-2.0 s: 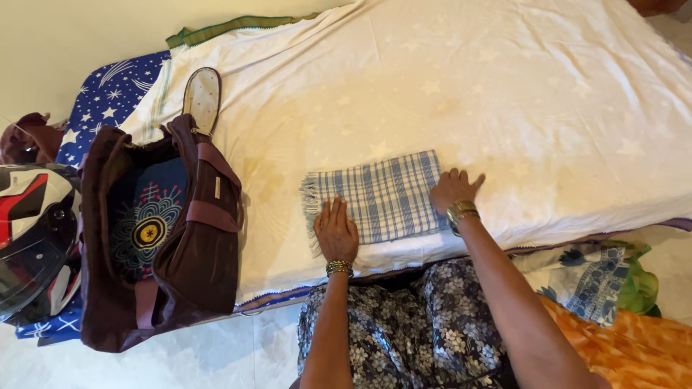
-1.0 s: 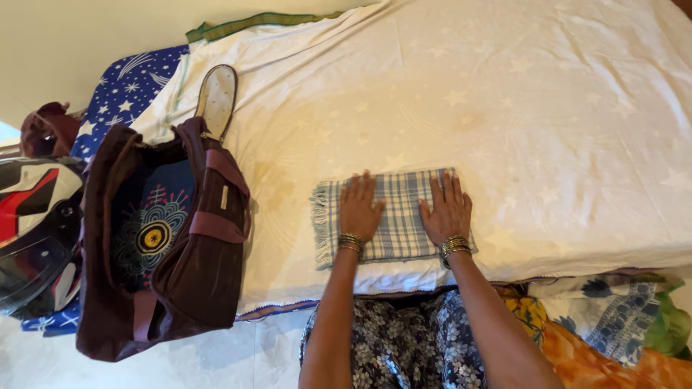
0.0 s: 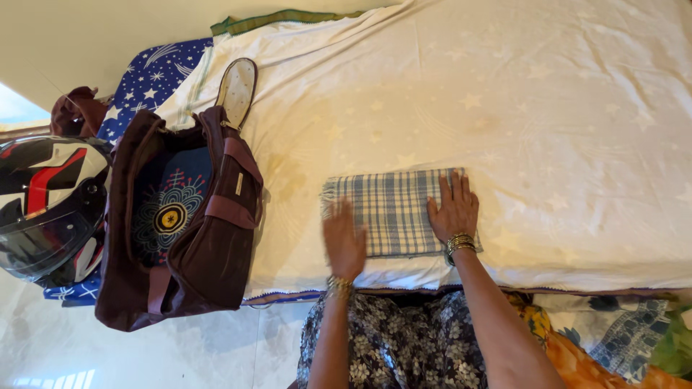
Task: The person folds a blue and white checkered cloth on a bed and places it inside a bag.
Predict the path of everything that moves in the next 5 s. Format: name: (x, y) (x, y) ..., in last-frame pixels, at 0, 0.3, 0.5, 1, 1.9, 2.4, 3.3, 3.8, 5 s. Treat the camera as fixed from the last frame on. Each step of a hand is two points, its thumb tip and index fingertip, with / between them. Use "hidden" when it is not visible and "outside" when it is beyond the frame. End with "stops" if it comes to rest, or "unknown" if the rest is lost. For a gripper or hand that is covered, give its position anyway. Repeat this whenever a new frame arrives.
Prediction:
left hand: (360, 223)/(340, 202) (358, 201)/(342, 181) (342, 194)/(333, 176) (327, 214)/(321, 196) (357, 206)/(342, 182) (340, 225)/(330, 205) (334, 286)/(321, 263) (324, 302)/(320, 288) (326, 314)/(325, 301)
right hand: (430, 199)/(444, 177) (430, 201)/(444, 178) (430, 200)/(444, 177) (431, 201)/(445, 178) (431, 201)/(444, 178) (434, 203)/(446, 180) (449, 255)/(462, 225) (446, 260)/(458, 227) (446, 262)/(459, 229)

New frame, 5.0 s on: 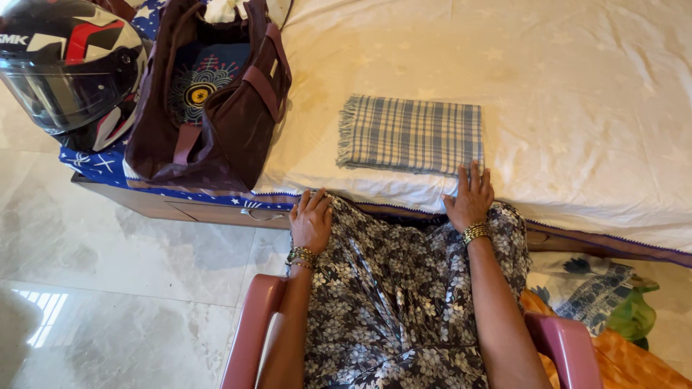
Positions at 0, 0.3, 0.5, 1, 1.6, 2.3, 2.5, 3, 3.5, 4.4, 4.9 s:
left hand: (329, 210)/(329, 200) (331, 206)/(334, 193) (358, 184)/(365, 170) (373, 162)/(374, 145) (373, 162)/(375, 154) (373, 170)/(374, 153) (371, 171)/(372, 149) (370, 164)/(371, 149) (372, 157)/(372, 150) (384, 125)/(372, 103) (384, 127)/(374, 104)
right hand: (443, 197)/(463, 166) (460, 197)/(462, 171) (453, 174)/(450, 162) (446, 161)/(448, 149) (456, 159)/(452, 152) (484, 176)/(478, 161) (486, 174)/(478, 160) (485, 165)/(481, 146) (491, 167)/(475, 158) (453, 122)/(470, 105) (426, 135)/(436, 114)

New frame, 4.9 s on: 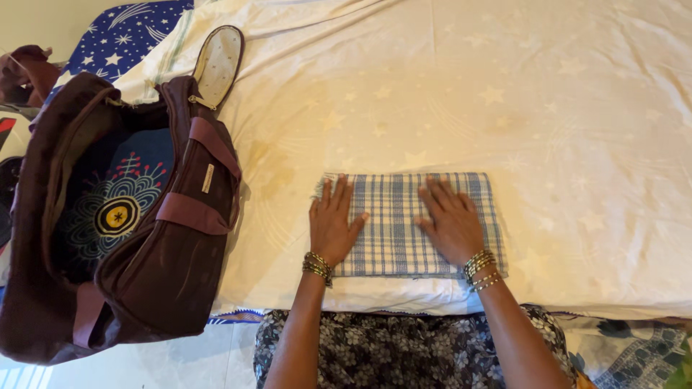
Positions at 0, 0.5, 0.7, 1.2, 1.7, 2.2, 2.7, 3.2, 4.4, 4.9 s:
left hand: (364, 211)/(347, 181) (337, 202)/(310, 186) (342, 204)/(320, 198) (349, 211)/(317, 175) (324, 217)/(339, 204) (412, 224)/(398, 187) (359, 214)/(342, 188) (398, 222)/(377, 184) (336, 203)/(321, 176) (323, 215)/(311, 204)
right hand: (418, 215)/(427, 183) (465, 197)/(478, 178) (474, 199)/(493, 176) (468, 210)/(492, 159) (492, 211)/(476, 207) (408, 213)/(410, 183) (438, 198)/(458, 173) (412, 211)/(425, 178) (447, 196)/(464, 173) (448, 194)/(464, 170)

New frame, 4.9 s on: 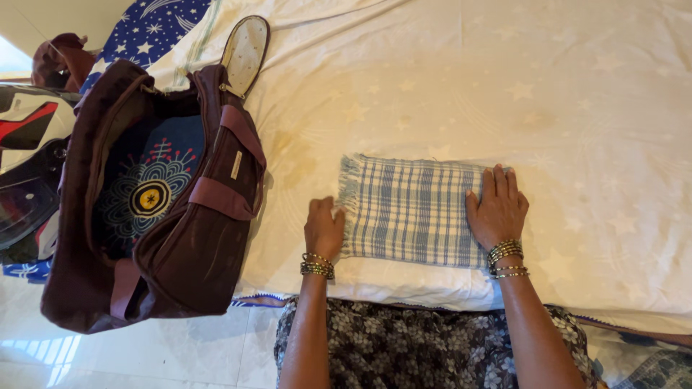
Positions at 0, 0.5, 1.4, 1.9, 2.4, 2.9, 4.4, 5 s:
left hand: (343, 208)/(331, 197) (337, 211)/(337, 223) (375, 201)/(370, 175) (373, 202)/(368, 175) (374, 204)/(365, 179) (410, 222)/(405, 193) (401, 217)/(391, 189) (386, 210)/(376, 182)
right hand: (471, 193)/(489, 170) (471, 192)/(489, 169) (470, 192)/(489, 171) (390, 239)/(398, 199) (460, 198)/(474, 173) (413, 215)/(417, 188) (518, 177)/(488, 163) (553, 176)/(497, 151)

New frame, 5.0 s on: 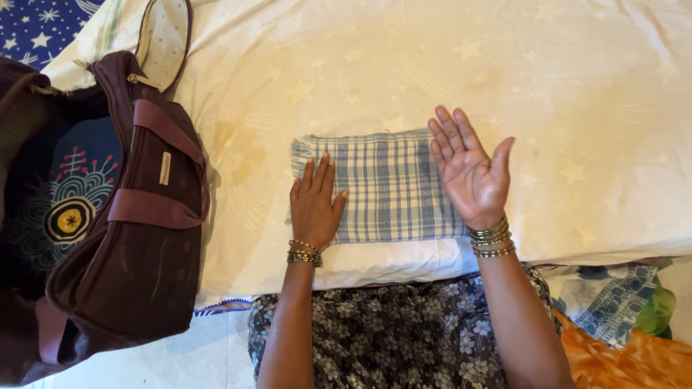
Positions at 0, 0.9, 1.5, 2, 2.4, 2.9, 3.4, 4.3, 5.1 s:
blue and white checkered cloth: (382, 187) (382, 187) (382, 187) (382, 187) (382, 187) (382, 187) (393, 208) (391, 207) (386, 210)
left hand: (345, 192)/(331, 164) (345, 190)/(329, 162) (347, 190)/(331, 162) (346, 190)/(330, 162) (330, 194)/(317, 171) (326, 238)/(307, 210) (312, 243)/(316, 239) (368, 263)/(351, 224) (354, 250)/(317, 224)
right hand: (506, 138)/(449, 117) (498, 137)/(446, 130) (409, 176)/(418, 142) (427, 164)/(439, 136) (475, 154)/(483, 139) (484, 208)/(488, 193) (483, 228)/(477, 209) (403, 207)/(417, 169) (352, 225)/(359, 188)

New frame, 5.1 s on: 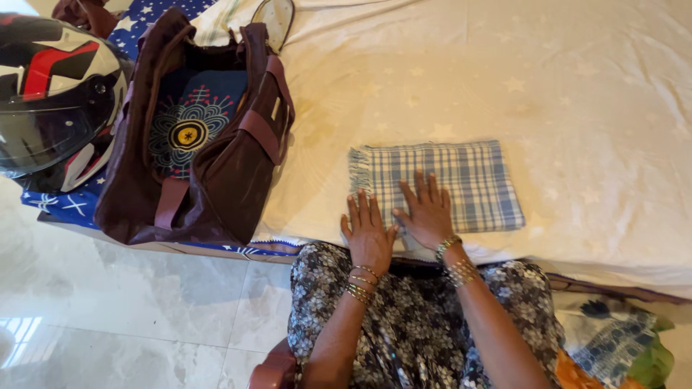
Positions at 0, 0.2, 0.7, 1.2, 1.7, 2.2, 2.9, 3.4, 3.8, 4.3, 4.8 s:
left hand: (396, 224)/(370, 196) (400, 225)/(374, 196) (390, 226)/(368, 199) (403, 233)/(372, 202) (392, 226)/(361, 199) (394, 232)/(369, 200) (408, 234)/(392, 198) (415, 234)/(406, 200) (415, 238)/(405, 203) (389, 230)/(373, 199) (392, 227)/(367, 198)
right hand: (395, 207)/(407, 179) (373, 186)/(381, 155) (356, 204)/(356, 177) (431, 194)/(443, 166) (404, 186)/(421, 158) (476, 195)/(489, 171) (465, 219)/(484, 196) (454, 162)/(473, 140) (457, 171)/(474, 151) (399, 213)/(412, 185) (364, 176)/(369, 150)

